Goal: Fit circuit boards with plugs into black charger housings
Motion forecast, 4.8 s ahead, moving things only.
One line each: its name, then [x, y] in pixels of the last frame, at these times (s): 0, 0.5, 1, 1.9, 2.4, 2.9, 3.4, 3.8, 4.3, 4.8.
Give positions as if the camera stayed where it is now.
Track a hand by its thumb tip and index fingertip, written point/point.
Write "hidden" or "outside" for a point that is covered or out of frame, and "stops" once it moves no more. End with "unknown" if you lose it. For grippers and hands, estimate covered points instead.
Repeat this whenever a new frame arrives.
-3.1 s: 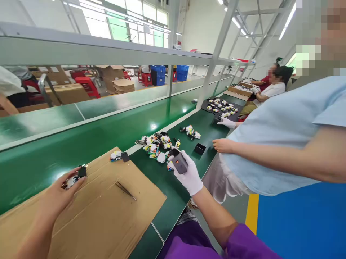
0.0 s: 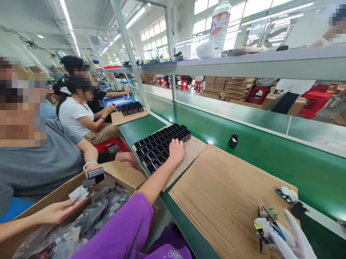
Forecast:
circuit board with black plug: hidden hidden hidden [243, 213] [247, 203] [244, 196] [243, 190] [252, 213] [250, 231] [260, 239]
empty black charger housing: hidden [186, 151] [225, 182] [229, 210] [231, 202] [229, 196] [228, 193] [234, 210] [231, 213] [235, 212]
circuit board with black plug: hidden hidden hidden outside outside [262, 148] [250, 150] stops
left hand: [182, 150]/[181, 145] [190, 157]/[189, 145] [231, 182]/[232, 175] [243, 210]/[239, 205] [248, 202]/[238, 199] [243, 192]/[235, 193] [242, 188]/[232, 189] [252, 210]/[241, 211] [248, 218]/[242, 219] [249, 229]/[249, 218]

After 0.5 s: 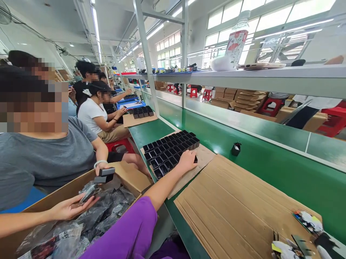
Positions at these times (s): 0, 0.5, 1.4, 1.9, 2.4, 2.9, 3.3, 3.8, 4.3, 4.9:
circuit board with black plug: hidden hidden [256, 235] [261, 224] [259, 215] [257, 208] [267, 236] [265, 257] outside outside
empty black charger housing: [194, 158] [236, 197] [240, 229] [243, 220] [241, 213] [240, 210] [247, 230] [243, 232] [248, 232] [249, 225]
circuit board with black plug: hidden hidden outside outside [278, 165] [267, 166] stops
left hand: [197, 165]/[197, 153] [244, 197]/[244, 190] [257, 231]/[251, 225] [263, 223]/[250, 218] [257, 211]/[247, 210] [256, 206]/[244, 205] [268, 232]/[254, 232] [263, 241]/[255, 242] [265, 254]/[264, 241] [266, 257]/[258, 212]

